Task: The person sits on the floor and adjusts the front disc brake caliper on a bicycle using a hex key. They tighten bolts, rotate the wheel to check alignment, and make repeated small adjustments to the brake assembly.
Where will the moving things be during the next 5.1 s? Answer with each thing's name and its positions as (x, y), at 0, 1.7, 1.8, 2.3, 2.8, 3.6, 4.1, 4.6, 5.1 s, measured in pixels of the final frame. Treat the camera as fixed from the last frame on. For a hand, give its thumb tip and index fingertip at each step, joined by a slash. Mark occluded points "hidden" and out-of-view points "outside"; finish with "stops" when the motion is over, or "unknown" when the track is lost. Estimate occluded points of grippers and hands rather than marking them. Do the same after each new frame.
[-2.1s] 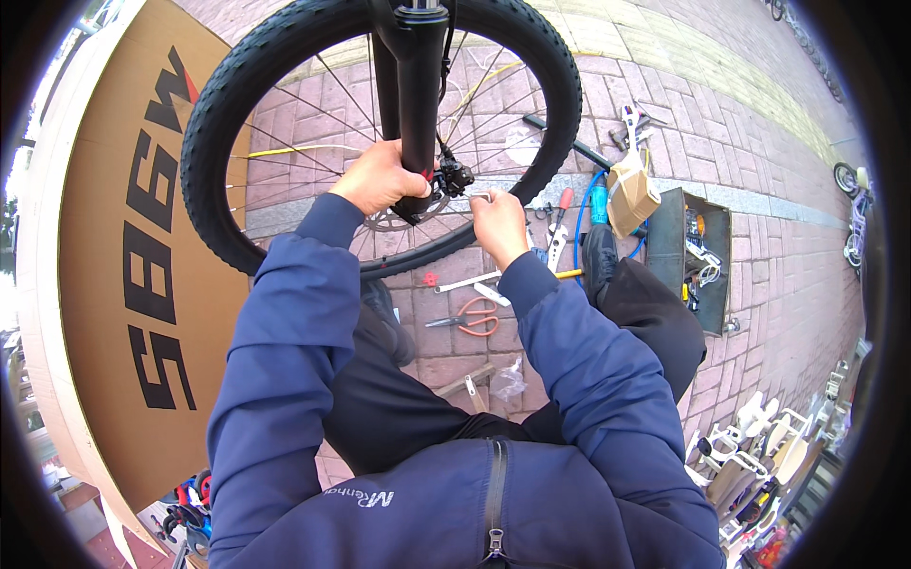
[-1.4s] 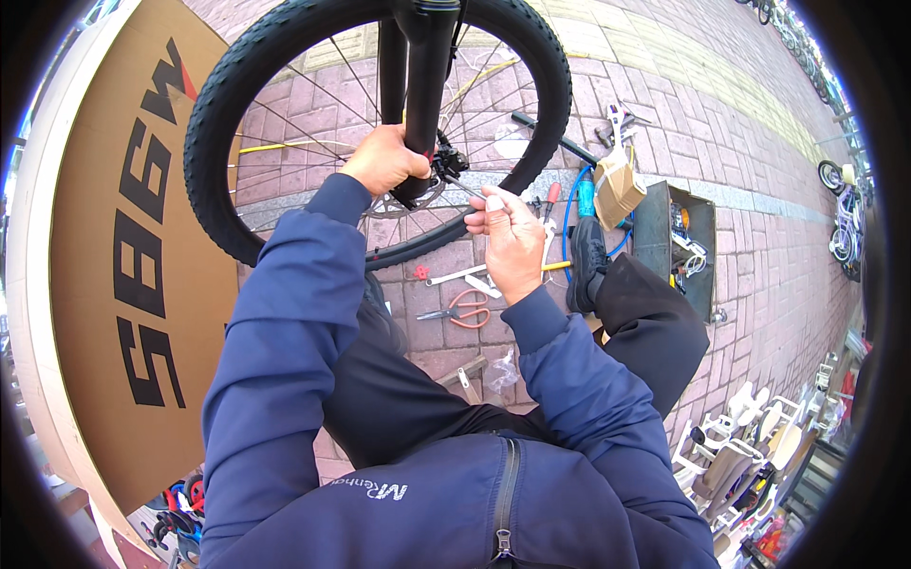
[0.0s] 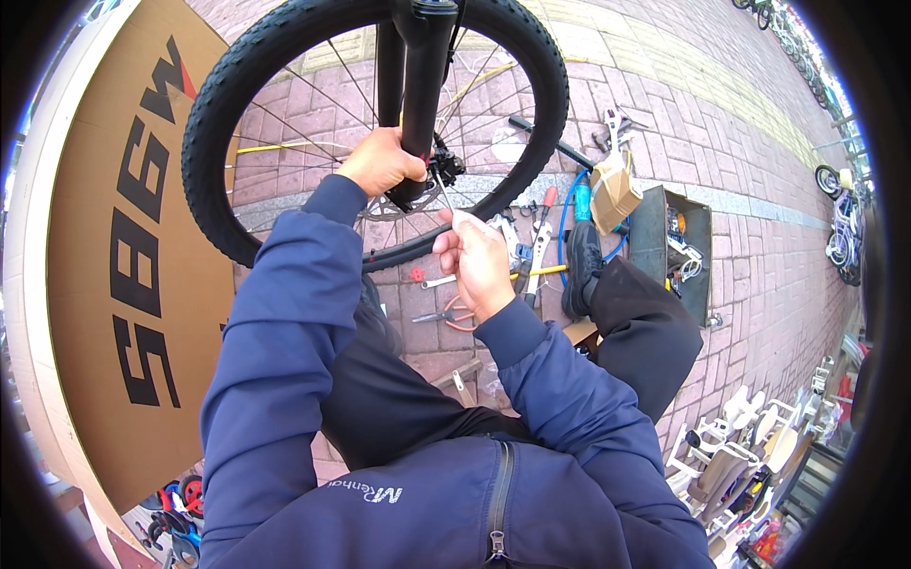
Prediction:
silver L-shaped hex key: (448, 203) (446, 193) (446, 193) (449, 212) (449, 213) (449, 214) (462, 226) (450, 199) (451, 205)
right hand: (459, 217)/(446, 220) (444, 201)/(447, 220) (442, 199)/(445, 218) (436, 196)/(440, 208) (440, 197)/(451, 199) (433, 182)/(436, 196) (431, 185)/(435, 197) (454, 252)/(467, 233) (455, 238)/(469, 224)

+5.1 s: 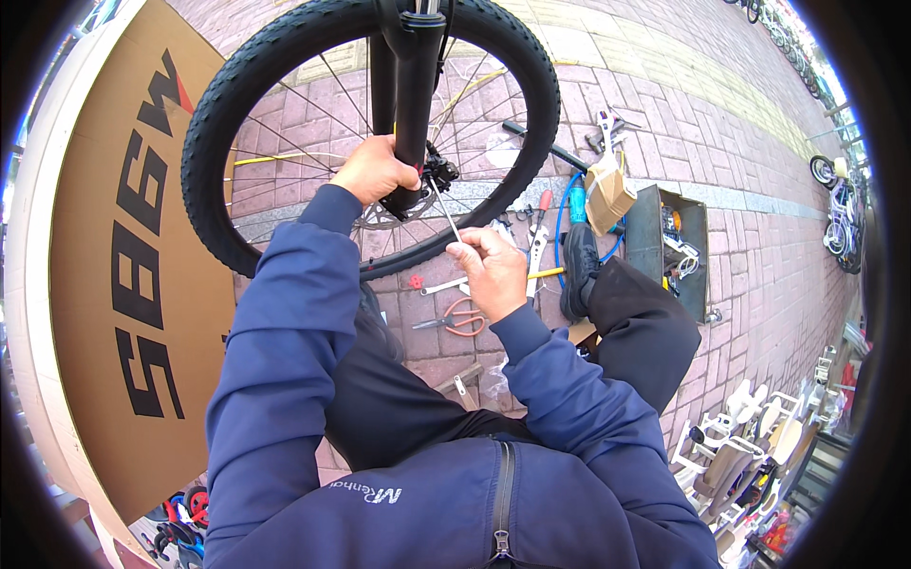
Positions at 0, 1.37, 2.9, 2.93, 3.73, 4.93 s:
silver L-shaped hex key: (447, 212) (447, 208) (482, 230) (483, 230) (484, 231) hidden
left hand: (416, 180)/(414, 168) (417, 180)/(416, 169) (447, 205)/(463, 198) (448, 202)/(462, 194) (435, 198)/(448, 188) (429, 201)/(441, 194)
right hand: (452, 244)/(465, 230) (463, 229)/(449, 224) (481, 236)/(478, 234) (481, 238)/(479, 235) (483, 238)/(487, 234) (444, 203)/(445, 193)

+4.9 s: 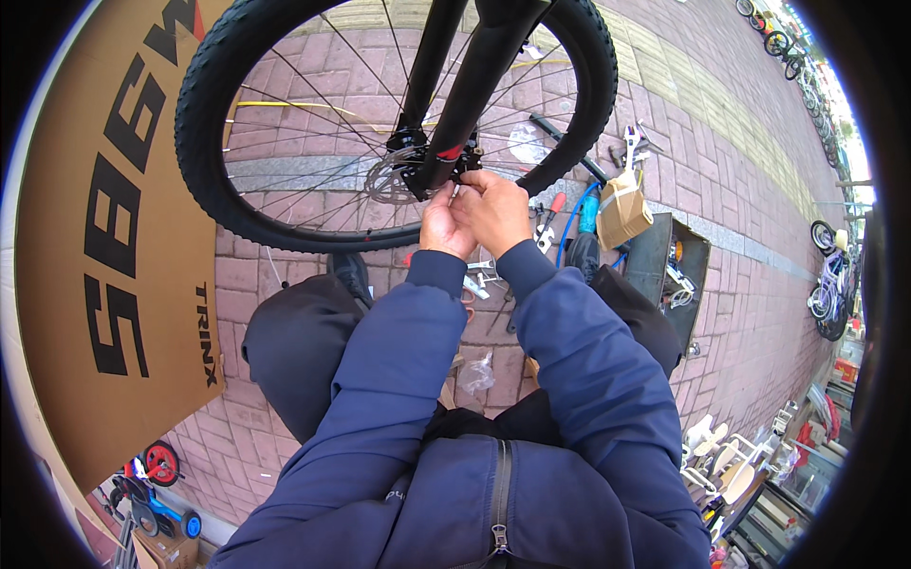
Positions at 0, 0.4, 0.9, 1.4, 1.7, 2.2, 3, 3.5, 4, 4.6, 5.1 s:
silver L-shaped hex key: hidden hidden hidden hidden hidden (482, 263) (475, 229) (473, 241) (468, 229) (464, 225) (463, 224)
right hand: (466, 188)/(468, 177) (452, 185)/(456, 184) (447, 184)/(456, 187) (445, 187)/(448, 189) (446, 186)/(449, 193) (450, 189)/(460, 196) (481, 251)/(482, 246) (475, 278)/(477, 265) (481, 262)/(479, 260) (475, 257)/(472, 257) (476, 257)/(470, 258)

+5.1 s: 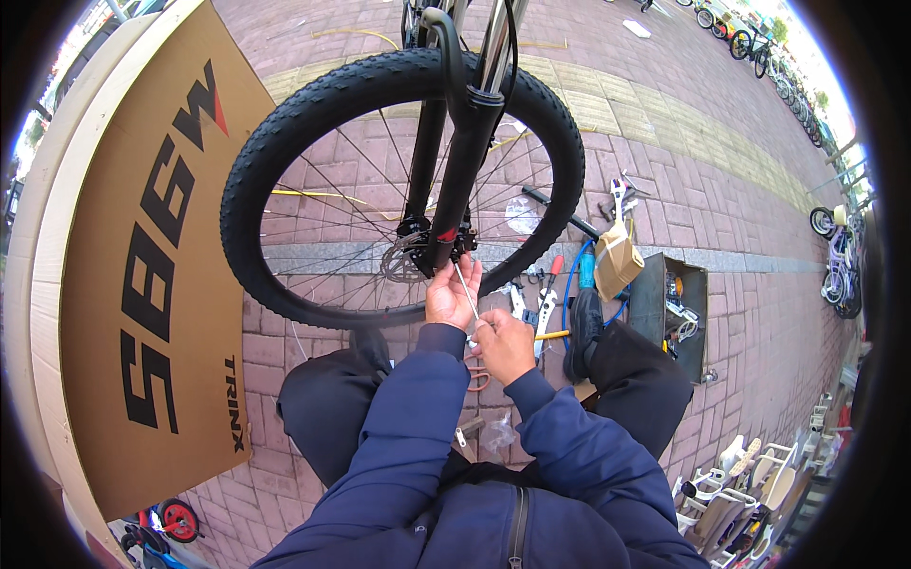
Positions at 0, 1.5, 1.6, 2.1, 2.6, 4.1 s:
right hand: (482, 322)/(478, 324) (472, 322)/(480, 304) (471, 321)/(479, 304) (465, 319)/(473, 299) (457, 324)/(466, 301) (459, 326)/(472, 302)

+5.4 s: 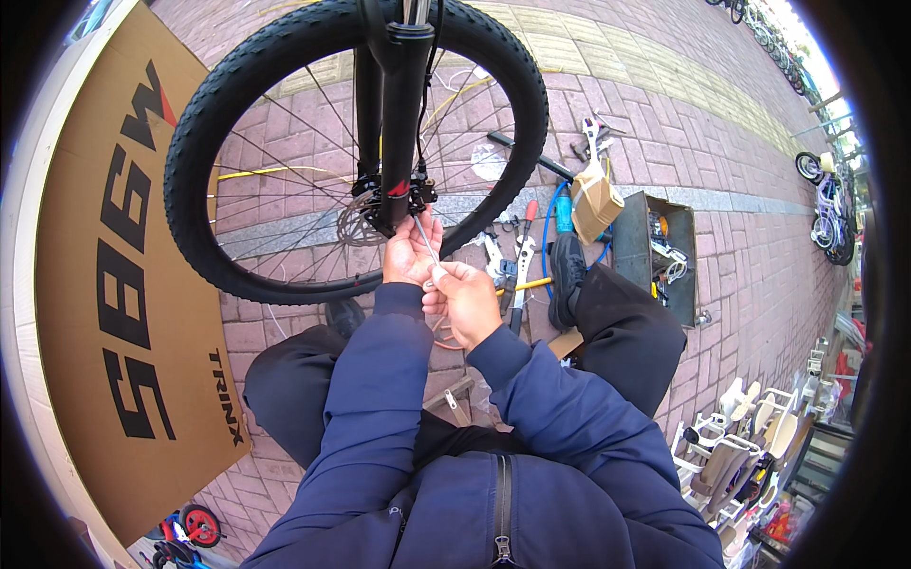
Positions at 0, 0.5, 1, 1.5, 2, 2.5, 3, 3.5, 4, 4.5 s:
silver L-shaped hex key: (430, 245) (427, 247) (430, 250) (429, 255) (431, 251) (433, 251) (440, 261) (473, 212) (450, 209) (435, 208)
left hand: (406, 216)/(414, 209) (406, 224)/(418, 222) (407, 223)/(418, 222) (407, 221)/(414, 222) (410, 220)/(417, 223) (410, 220)/(416, 224) (428, 229)/(430, 233) (386, 232)/(370, 223) (368, 232)/(355, 220) (393, 242)/(380, 228)
right hand: (433, 273)/(432, 268) (430, 273)/(439, 272) (430, 272)/(449, 272) (438, 261)/(439, 272) (421, 274)/(431, 283) (446, 257)/(444, 267) (439, 284)/(455, 283) (448, 220)/(444, 227) (437, 208)/(434, 214) (425, 217)/(431, 218)

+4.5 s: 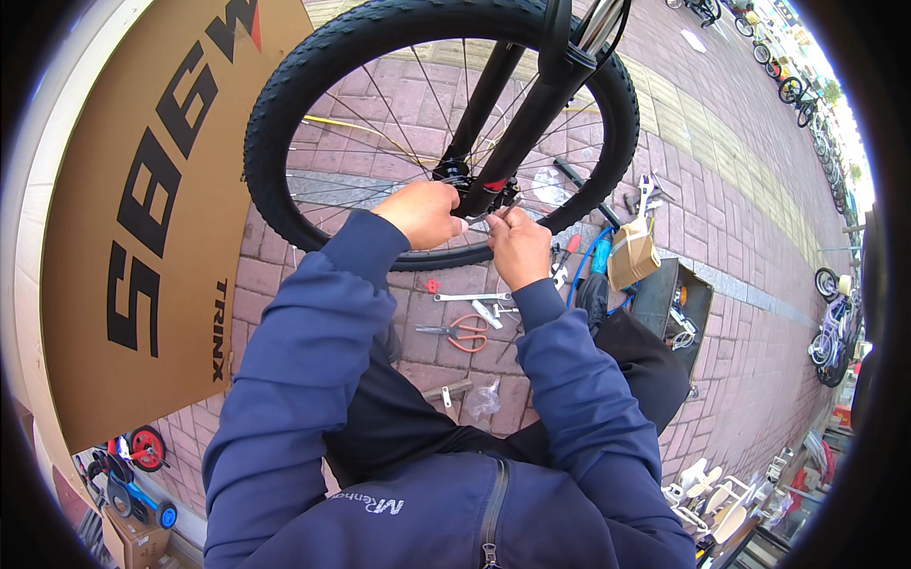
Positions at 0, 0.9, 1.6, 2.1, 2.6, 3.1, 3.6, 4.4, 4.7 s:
silver L-shaped hex key: (504, 212) (530, 208) (520, 208) (517, 204) (488, 223) (447, 207) (526, 223) (455, 219) hidden
left hand: (461, 230)/(449, 213) (472, 237)/(462, 235) (486, 224)/(497, 225) (488, 218)/(496, 221) (493, 226)/(487, 231) (431, 157)/(417, 145) (369, 83)/(363, 54) (500, 178)/(483, 161) (495, 180)/(479, 164)
right hand: (492, 217)/(496, 220) (516, 206)/(505, 218) (511, 206)/(512, 204) (526, 197)/(533, 184) (458, 269)/(463, 255) (434, 208)/(455, 231) (551, 206)/(553, 203) (414, 221)/(401, 220) (472, 197)/(486, 206)

